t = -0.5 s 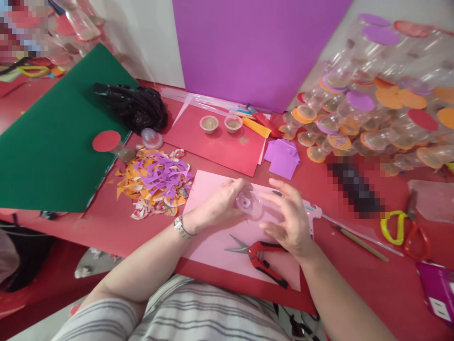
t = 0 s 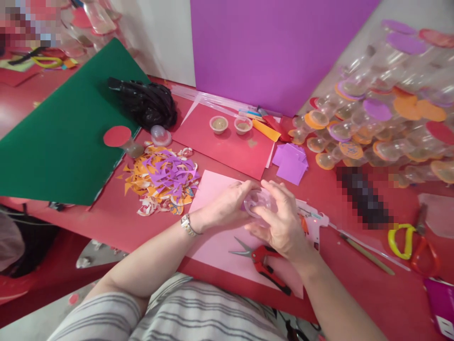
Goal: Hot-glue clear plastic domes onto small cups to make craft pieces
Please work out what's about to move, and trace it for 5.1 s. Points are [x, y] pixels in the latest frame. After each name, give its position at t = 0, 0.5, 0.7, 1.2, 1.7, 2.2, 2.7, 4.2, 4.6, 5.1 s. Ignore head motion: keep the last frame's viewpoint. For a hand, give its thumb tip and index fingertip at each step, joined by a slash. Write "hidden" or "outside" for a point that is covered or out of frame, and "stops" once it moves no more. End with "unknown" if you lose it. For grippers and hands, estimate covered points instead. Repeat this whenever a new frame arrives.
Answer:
left hand: [255, 213]/[261, 196] [252, 212]/[257, 199] [253, 213]/[260, 197] [257, 216]/[258, 199] [255, 217]/[257, 203] [252, 217]/[261, 195] [249, 213]/[254, 202] stops
right hand: [243, 225]/[250, 209] [246, 222]/[248, 208] [246, 222]/[250, 203] [247, 222]/[250, 204] [244, 224]/[249, 210] [262, 230]/[261, 201] [242, 223]/[249, 208] [244, 223]/[250, 207] [244, 224]/[248, 207] [242, 225]/[245, 205]

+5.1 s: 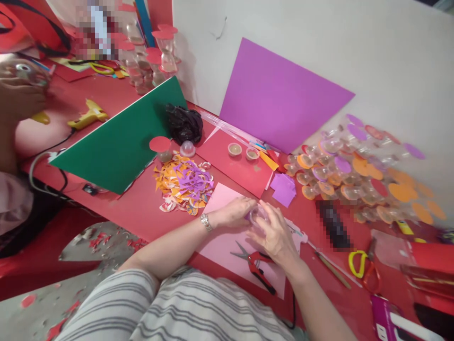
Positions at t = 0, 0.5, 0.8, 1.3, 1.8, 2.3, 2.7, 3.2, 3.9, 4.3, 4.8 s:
clear plastic hourglass with purple base: [256, 215] [253, 208] [252, 203] stops
folded orange paper scoop: [269, 161] [269, 161] [269, 160] [270, 159] [287, 167] [302, 216] [298, 220] [296, 217] [263, 221] [258, 220] [252, 222]
small clear cup of sand: [253, 154] [253, 154] [253, 154] [253, 154] [253, 154] [253, 154] [252, 153] [251, 163] [235, 211] [238, 213] [240, 216]
right hand: [245, 231]/[249, 216] [276, 191]/[273, 185] [274, 166]/[274, 164] [271, 166]/[272, 166] [285, 177]/[291, 181] [299, 226]/[302, 226] [300, 227]/[299, 231] [295, 226]/[297, 214] [271, 235]/[265, 231] [266, 233]/[261, 220] [258, 230]/[254, 222]

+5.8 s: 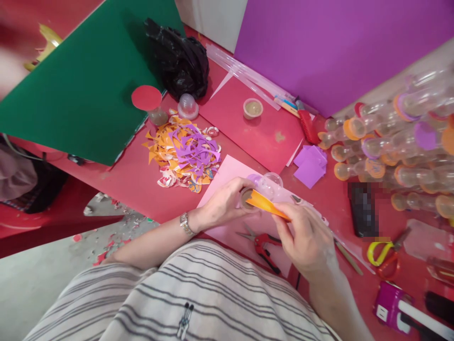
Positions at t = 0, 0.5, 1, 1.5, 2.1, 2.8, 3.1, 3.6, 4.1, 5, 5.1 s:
folded orange paper scoop: [267, 205] [262, 207] [270, 209] [266, 208] [266, 207] [267, 208] [268, 207] [269, 204] [272, 202] [295, 197] [294, 197]
left hand: [262, 215]/[256, 191] [262, 217]/[258, 195] [262, 217]/[256, 193] [263, 218]/[258, 194] [260, 212]/[259, 194] [261, 215]/[257, 192] [262, 214]/[258, 192] [262, 212]/[255, 191] [263, 210]/[255, 188] [259, 205]/[253, 183] [257, 205]/[251, 182]
right hand: [273, 212]/[269, 206] [272, 215]/[270, 210] [278, 218]/[275, 213] [276, 217]/[273, 210] [269, 214]/[266, 204] [268, 211]/[266, 207] [270, 211]/[269, 207] [271, 210]/[272, 207] [273, 210]/[275, 206] [293, 206]/[298, 201] [294, 205]/[297, 201]

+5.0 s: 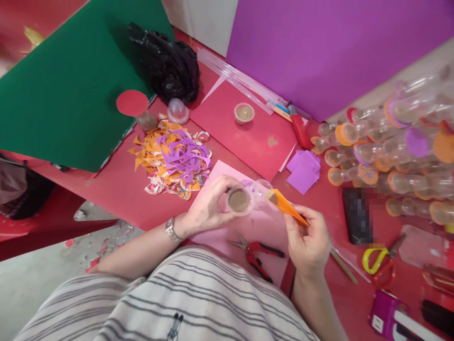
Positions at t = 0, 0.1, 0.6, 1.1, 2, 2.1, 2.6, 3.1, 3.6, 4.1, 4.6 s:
folded orange paper scoop: [287, 206] [286, 205] [283, 205] [278, 202] [286, 211] [274, 216] [255, 214] [262, 209] [287, 204] [275, 202] [306, 157]
small clear cup of sand: [238, 200] [237, 199] [236, 197] [234, 194] [234, 196] [235, 198] [238, 206] [239, 205] [235, 195] [232, 191] [227, 181]
left hand: [248, 215]/[243, 192] [247, 214]/[240, 191] [245, 212]/[239, 190] [243, 207]/[235, 186] [242, 211]/[236, 188] [243, 213]/[238, 191] [247, 221]/[247, 199] [249, 219]/[246, 198] [242, 209]/[236, 188] [241, 205]/[233, 175] [232, 190]/[230, 166]
right hand: [285, 215]/[290, 210] [285, 214]/[289, 209] [286, 214]/[287, 208] [287, 212]/[283, 203] [290, 221]/[291, 212] [282, 225]/[281, 219] [262, 220]/[258, 215] [266, 218]/[266, 214] [291, 213]/[294, 207] [288, 210]/[284, 201] [310, 164]/[310, 159]

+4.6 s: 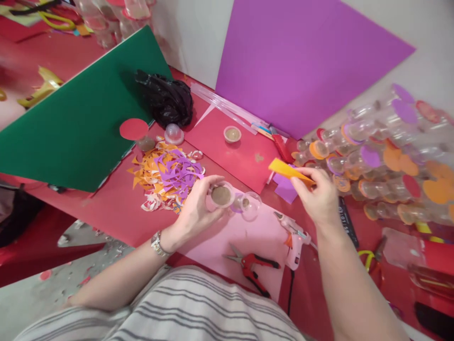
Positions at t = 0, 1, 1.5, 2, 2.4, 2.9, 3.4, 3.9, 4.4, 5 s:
folded orange paper scoop: [289, 170] [276, 162] [270, 160] [272, 160] [273, 159] [270, 160] stops
small clear cup of sand: [221, 195] [238, 162] [238, 163] [240, 161] [255, 139] stops
left hand: [226, 203]/[223, 182] [231, 169]/[241, 159] [234, 175]/[241, 159] [235, 165]/[243, 157] [256, 140]/[257, 136] [255, 149]/[259, 149] [244, 166]/[244, 172] [242, 164]/[243, 171] [247, 163]/[247, 170] [248, 162]/[248, 168]
right hand: [292, 177]/[292, 173] [287, 169]/[281, 167] [284, 167]/[275, 165] [286, 165]/[279, 163] [287, 167]/[280, 164] [284, 172]/[272, 165] [279, 169]/[270, 169] stops

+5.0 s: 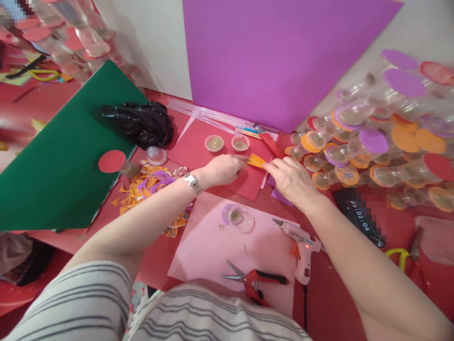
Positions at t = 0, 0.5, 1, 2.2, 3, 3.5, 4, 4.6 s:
clear plastic hourglass with purple base: [239, 218] [239, 218] [239, 218] [239, 218] [239, 218] [239, 218] [241, 215] [233, 210]
folded orange paper scoop: [257, 162] [254, 163] [256, 163] [253, 225] [277, 166] [260, 150] stops
pink hot glue gun: [305, 243] [305, 243] [305, 243] [305, 243] [305, 243] [305, 243] [305, 243] [315, 242]
left hand: [236, 170]/[239, 176] [237, 173]/[239, 178] [238, 172]/[241, 176] [222, 200]/[223, 191] [221, 203]/[223, 199] [224, 222]/[232, 209] [238, 227]/[236, 207] [228, 217]/[238, 207]
right hand: [273, 170]/[263, 170] [269, 172]/[260, 173] [272, 172]/[262, 173] [286, 239]/[261, 226] [288, 172]/[280, 167] [292, 172]/[287, 158] [308, 256]/[317, 253] [305, 256]/[315, 252]

